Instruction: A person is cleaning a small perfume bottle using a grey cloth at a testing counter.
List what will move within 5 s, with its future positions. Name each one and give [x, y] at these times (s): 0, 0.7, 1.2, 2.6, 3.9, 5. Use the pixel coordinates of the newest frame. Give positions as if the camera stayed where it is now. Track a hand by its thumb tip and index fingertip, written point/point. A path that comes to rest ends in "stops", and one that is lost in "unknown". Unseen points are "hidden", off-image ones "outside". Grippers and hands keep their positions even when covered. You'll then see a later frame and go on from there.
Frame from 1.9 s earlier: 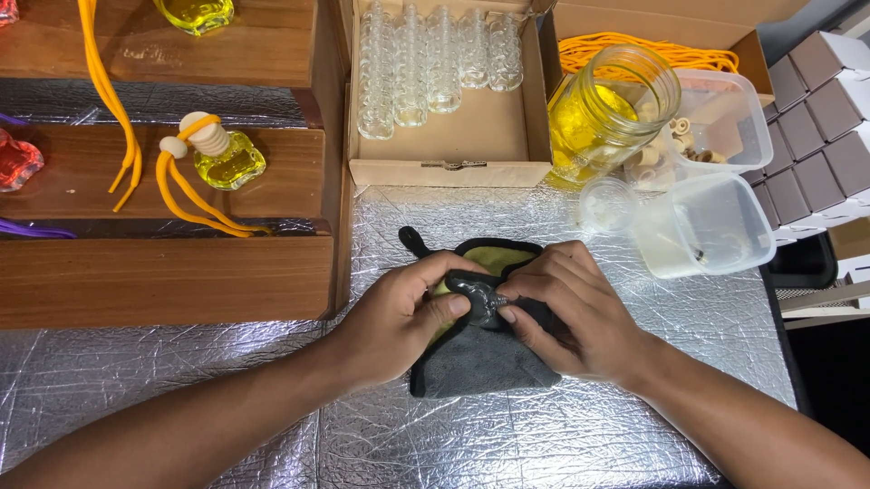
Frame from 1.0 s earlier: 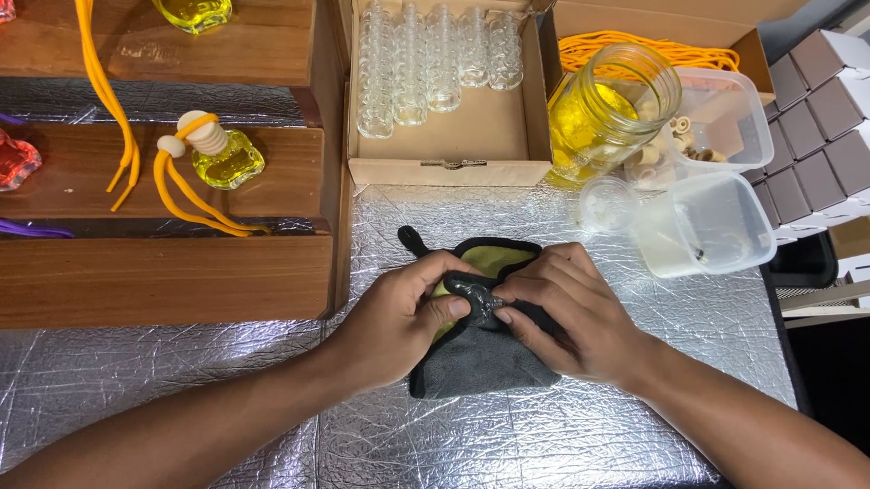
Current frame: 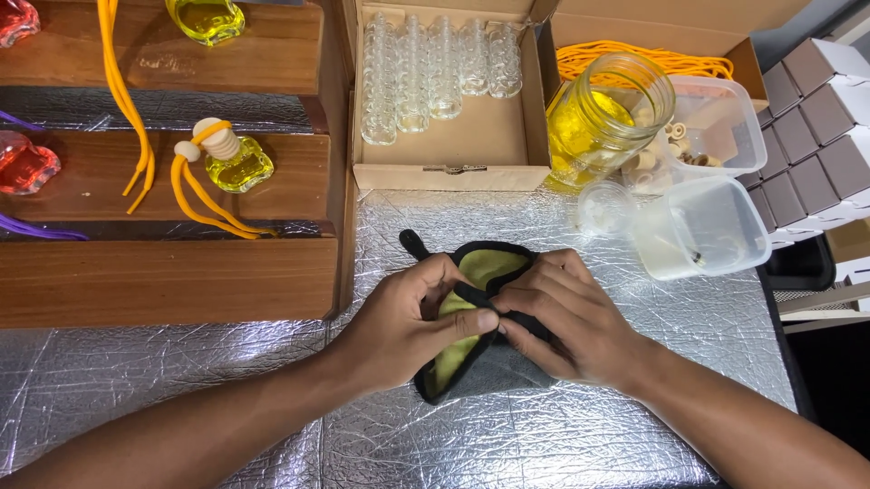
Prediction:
small clear glass perfume bottle: [489, 312] [487, 308] [484, 309] [489, 304] [496, 293] [492, 289]
left hand: [485, 322]/[477, 306] [487, 329]/[488, 301] [475, 322]/[477, 306] [462, 293]/[491, 277] [461, 284]/[470, 307] [468, 279]/[471, 299]
right hand: [497, 319]/[490, 308] [502, 318]/[493, 308] [501, 321]/[494, 308] [503, 315]/[499, 308] [513, 302]/[508, 287] [514, 299]/[506, 286]

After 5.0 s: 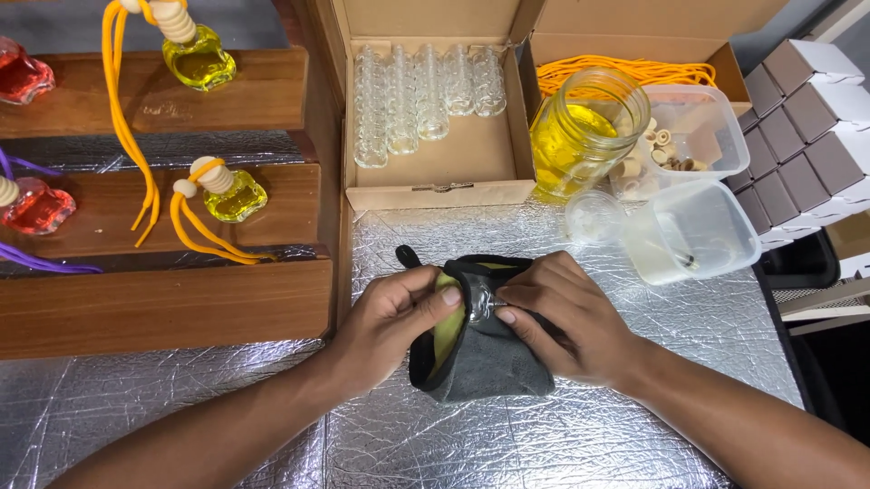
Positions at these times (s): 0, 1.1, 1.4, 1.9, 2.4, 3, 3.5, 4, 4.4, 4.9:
left hand: [456, 294]/[463, 312] [475, 329]/[465, 312] [461, 309]/[467, 310] [468, 323]/[471, 320] [470, 332]/[475, 317] [463, 310]/[469, 324] [464, 311]/[470, 322] [470, 320]/[479, 307] [455, 306]/[466, 318] [454, 310]/[472, 318]

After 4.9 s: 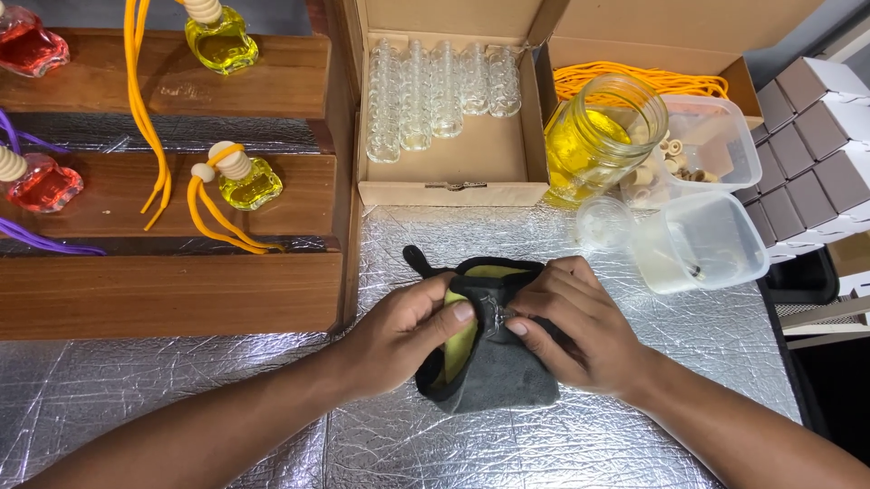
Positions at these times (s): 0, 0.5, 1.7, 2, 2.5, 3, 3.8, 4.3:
left hand: [466, 310]/[482, 319] [472, 313]/[487, 310] [486, 326]/[487, 314] [463, 310]/[482, 311] [480, 316]/[484, 325] [483, 318]/[483, 327] [462, 299]/[487, 305] [472, 304]/[479, 306]
right hand: [512, 320]/[504, 314] [515, 319]/[505, 312] [503, 341]/[504, 329] [512, 317]/[509, 309] [505, 344]/[506, 329] [501, 346]/[500, 331] [517, 313]/[510, 304] [514, 316]/[509, 301]

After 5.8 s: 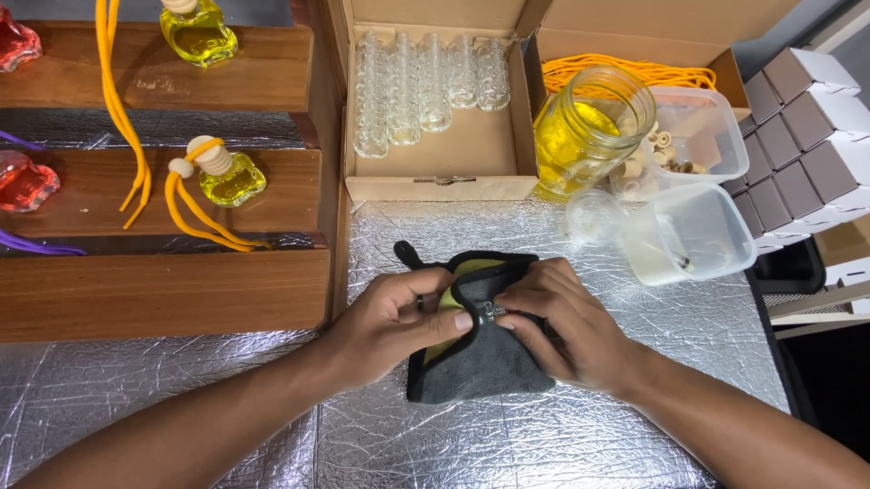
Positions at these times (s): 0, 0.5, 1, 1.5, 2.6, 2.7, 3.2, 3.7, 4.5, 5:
small clear glass perfume bottle: [485, 312] [484, 337] [481, 337] [482, 338] [484, 326] [484, 320] [487, 309] [486, 322] stops
left hand: [469, 325]/[476, 322] [472, 328]/[482, 327] [471, 337]/[481, 330] [470, 350]/[487, 328] [475, 314]/[493, 314] [468, 312]/[491, 315] [468, 318]/[481, 307] [468, 324]/[482, 326] [463, 328]/[485, 314] [459, 315]/[480, 317]
right hand: [504, 315]/[495, 301] [483, 359]/[492, 334] [480, 356]/[489, 330] [481, 356]/[491, 332] [495, 335]/[493, 319] [497, 329]/[496, 313] [513, 308]/[507, 292] [506, 324]/[502, 308] stops

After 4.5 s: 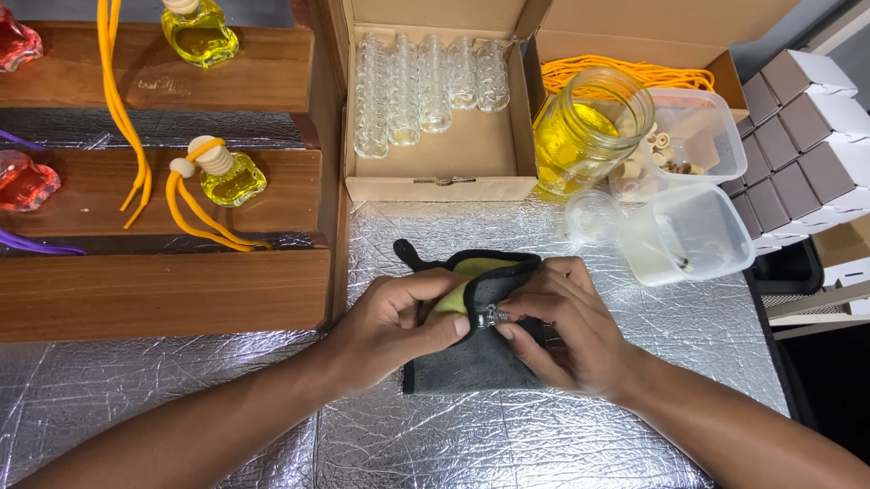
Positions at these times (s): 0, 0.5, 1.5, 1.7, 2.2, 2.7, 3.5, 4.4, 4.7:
left hand: [463, 328]/[484, 314] [459, 315]/[479, 317] [464, 307]/[474, 317] [466, 311]/[484, 294] [466, 310]/[482, 292] [469, 306]/[476, 291] [465, 304]/[469, 287] [464, 310]/[473, 289] [475, 331]/[474, 297]
right hand: [502, 320]/[498, 304] [501, 324]/[499, 308] [492, 348]/[500, 333] [497, 326]/[500, 323] [500, 312]/[502, 307] [496, 313]/[499, 302] [496, 315]/[491, 301] [499, 317]/[493, 302] [488, 326]/[482, 317]

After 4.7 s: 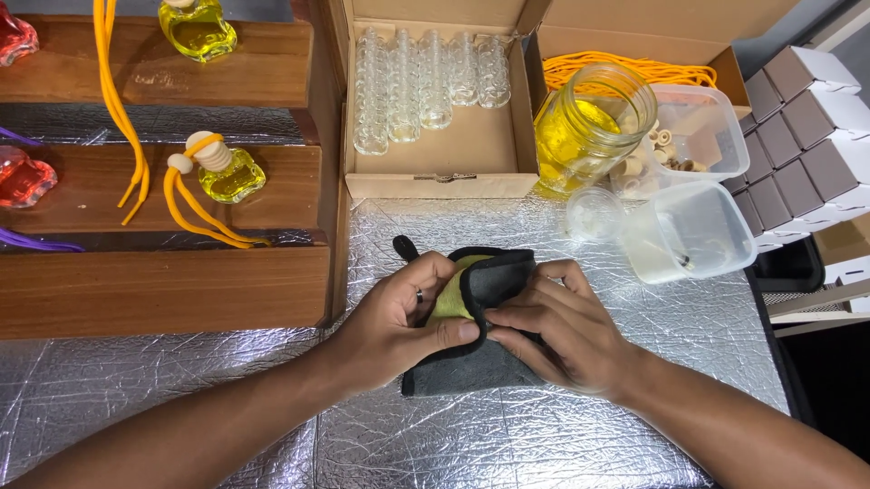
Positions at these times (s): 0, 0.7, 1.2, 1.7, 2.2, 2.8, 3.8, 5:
left hand: [476, 328]/[475, 295] [464, 302]/[475, 296] [468, 292]/[470, 300] [467, 301]/[468, 304] [466, 302]/[473, 301] [469, 334]/[479, 312] [470, 327]/[466, 327] [479, 311]/[480, 308]
right hand: [489, 324]/[483, 314] [503, 319]/[497, 308] [511, 313]/[498, 313] [504, 314]/[493, 307] [504, 314]/[493, 302] [486, 339]/[485, 330] [482, 346]/[488, 340] [498, 327]/[491, 322]

